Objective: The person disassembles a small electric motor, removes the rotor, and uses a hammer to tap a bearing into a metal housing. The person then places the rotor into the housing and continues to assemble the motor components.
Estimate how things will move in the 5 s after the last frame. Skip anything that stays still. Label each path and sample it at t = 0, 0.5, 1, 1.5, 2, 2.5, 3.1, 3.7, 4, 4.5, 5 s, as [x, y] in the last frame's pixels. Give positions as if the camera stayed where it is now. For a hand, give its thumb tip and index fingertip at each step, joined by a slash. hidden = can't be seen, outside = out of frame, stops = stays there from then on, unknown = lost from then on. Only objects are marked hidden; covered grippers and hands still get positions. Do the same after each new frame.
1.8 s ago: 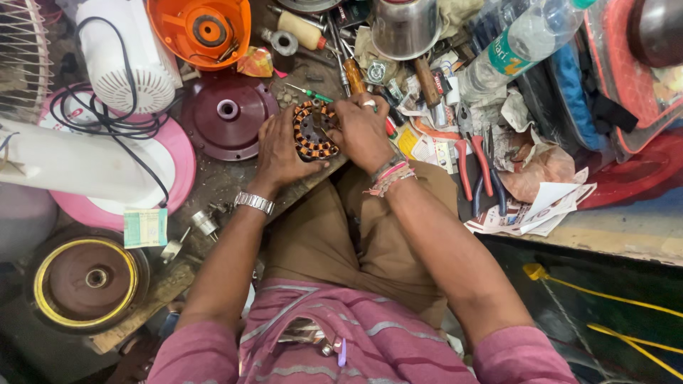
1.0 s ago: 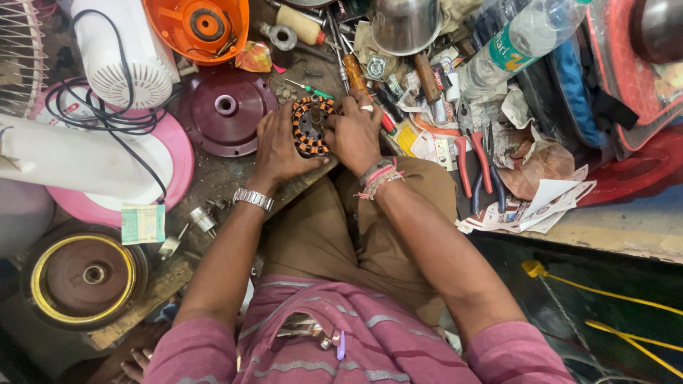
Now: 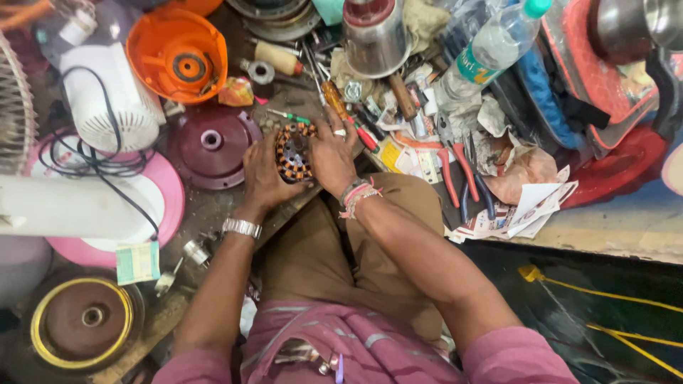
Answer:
left hand: [308, 184]/[276, 129] [287, 145]/[281, 130] [269, 130]/[278, 128] [289, 130]/[286, 119] [245, 134]/[241, 120] [282, 141]/[288, 136] [294, 154]/[297, 151] [288, 149]/[275, 123] [245, 97]/[234, 80] [252, 130]/[246, 117] [252, 161]/[246, 150]
right hand: [311, 152]/[310, 146] [308, 122]/[306, 109] [300, 117]/[303, 109] [305, 161]/[304, 159] [294, 177]/[289, 167] [298, 161]/[302, 147] [304, 151]/[304, 141] [323, 135]/[321, 133] [345, 107]/[348, 104] [383, 89]/[402, 66] [388, 94]/[412, 79]

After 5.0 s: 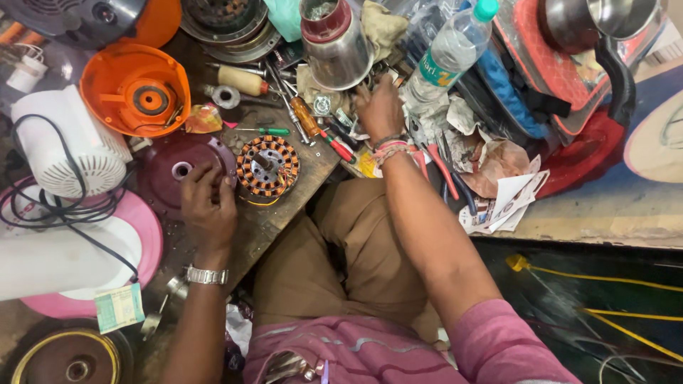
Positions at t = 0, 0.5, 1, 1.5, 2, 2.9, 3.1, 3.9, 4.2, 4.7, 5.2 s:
copper-wound motor stator: [267, 165] [267, 165] [267, 165] [267, 165] [267, 165] [267, 156] [273, 154] [258, 196] [266, 167] [272, 172] [272, 172]
small square metal bracket: [322, 105] [308, 113] [291, 124] [272, 135] [235, 178] [174, 250] [174, 250] [174, 250] [174, 250] hidden hidden
left hand: [226, 179]/[218, 169] [241, 203]/[219, 184] [246, 203]/[218, 184] [145, 251]/[135, 244] [189, 244]/[181, 239] [265, 152]/[247, 133] [272, 147]/[255, 139] [260, 191]/[252, 184] [268, 163]/[259, 153] [225, 153]/[212, 137] [305, 95]/[305, 78]
right hand: [356, 95]/[378, 78] [318, 106]/[301, 78] [325, 102]/[319, 95] [284, 117]/[290, 115] [233, 227]/[218, 220] [319, 96]/[315, 92] [316, 99]/[314, 94] [326, 91]/[325, 87] [330, 118]/[331, 106] [338, 116]/[335, 99] [432, 132]/[434, 120]

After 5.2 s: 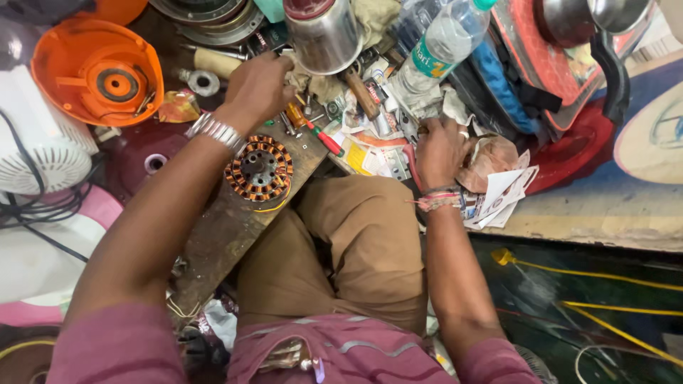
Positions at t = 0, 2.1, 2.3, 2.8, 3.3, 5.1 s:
steel mixer jar with maroon base: [322, 32] [306, 31] [317, 84] [307, 105] [317, 87] [279, 72]
teal plastic bag: [269, 10] [269, 10] [269, 10] outside outside [236, 92]
beige cloth rag: [375, 18] [376, 44] [378, 40] [347, 20] stops
left hand: [290, 88]/[290, 70] outside/[265, 1] [332, 80]/[308, 66] [283, 26]/outside outside outside
right hand: [421, 132]/[423, 120] [391, 77]/[387, 78] [389, 81]/[387, 79] [301, 108]/[297, 71] [315, 101]/[333, 49] [275, 86]/[298, 33]

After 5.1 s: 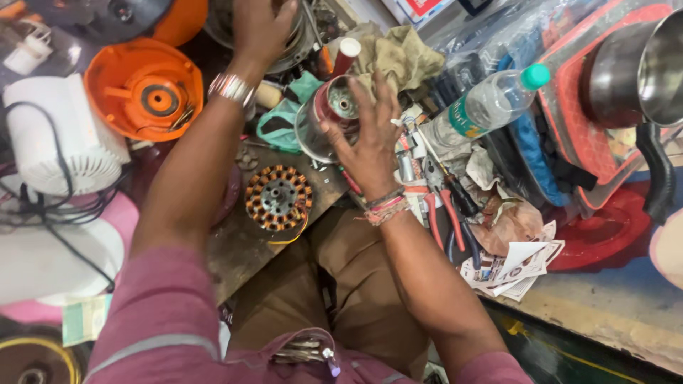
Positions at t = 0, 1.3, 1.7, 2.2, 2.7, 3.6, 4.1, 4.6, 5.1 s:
left hand: outside/[285, 0] [221, 176]/[222, 173] [214, 195]/[196, 178] [275, 233]/[273, 221] [229, 237]/[227, 229] outside outside outside outside
right hand: [323, 127]/[353, 84] [290, 185]/[290, 178] [297, 197]/[298, 190] [294, 216]/[288, 208] [331, 181]/[327, 177] [333, 173]/[336, 165] [329, 176]/[331, 170] stops

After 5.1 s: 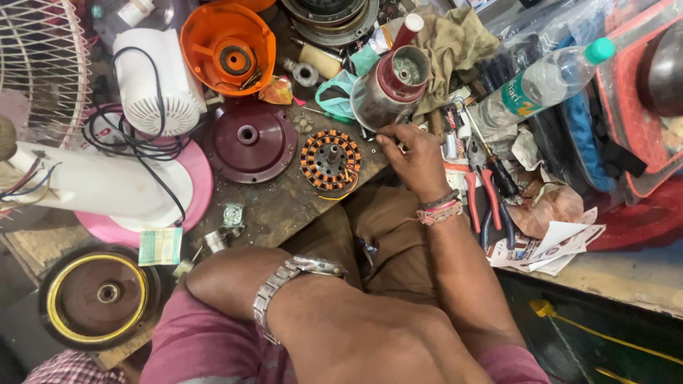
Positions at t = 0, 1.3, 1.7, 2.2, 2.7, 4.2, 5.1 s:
left hand: outside [348, 141]/[345, 136] [328, 133]/[338, 121] [329, 115]/[321, 111] [323, 115]/[316, 110] [339, 136]/[333, 132] [339, 133]/[328, 132]
right hand: [380, 138]/[383, 132] [357, 143]/[359, 128] [378, 135]/[378, 131] [365, 147]/[372, 145] [364, 159]/[370, 154] [347, 198]/[344, 192] [345, 197]/[345, 190]

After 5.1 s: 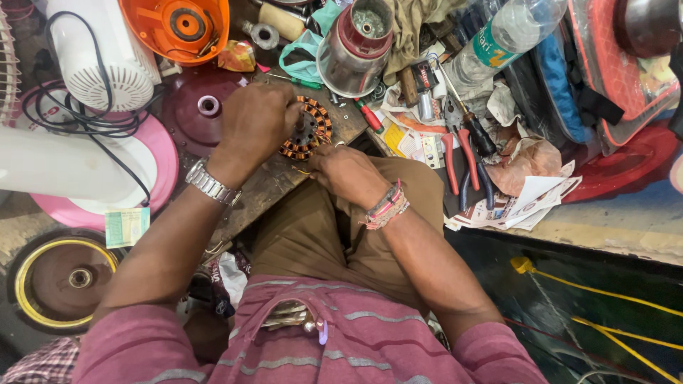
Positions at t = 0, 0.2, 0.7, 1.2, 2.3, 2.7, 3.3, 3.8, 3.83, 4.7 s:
copper-wound motor stator: [305, 129] [308, 129] [303, 123] [299, 121] [299, 124] [298, 124] [284, 125] stops
small green screwdriver: [300, 81] [300, 81] [300, 81] [300, 81] [300, 81] [300, 81] [300, 81] [270, 59] [269, 59] hidden
left hand: [299, 108]/[287, 108] [306, 119]/[299, 114] [290, 98]/[278, 94] [279, 96]/[276, 91] [281, 102]/[282, 95] [281, 96]/[276, 92] [272, 96]/[268, 97] [277, 102]/[270, 100] [276, 102]/[268, 100] [274, 97]/[271, 98]
right hand: [315, 176]/[315, 169] [315, 176]/[313, 169] [340, 134]/[343, 121] [320, 149]/[328, 120] [320, 150]/[327, 126] [320, 148]/[326, 124] [293, 93]/[296, 95] [293, 76]/[292, 71] [294, 76]/[293, 68] [323, 119]/[317, 116]

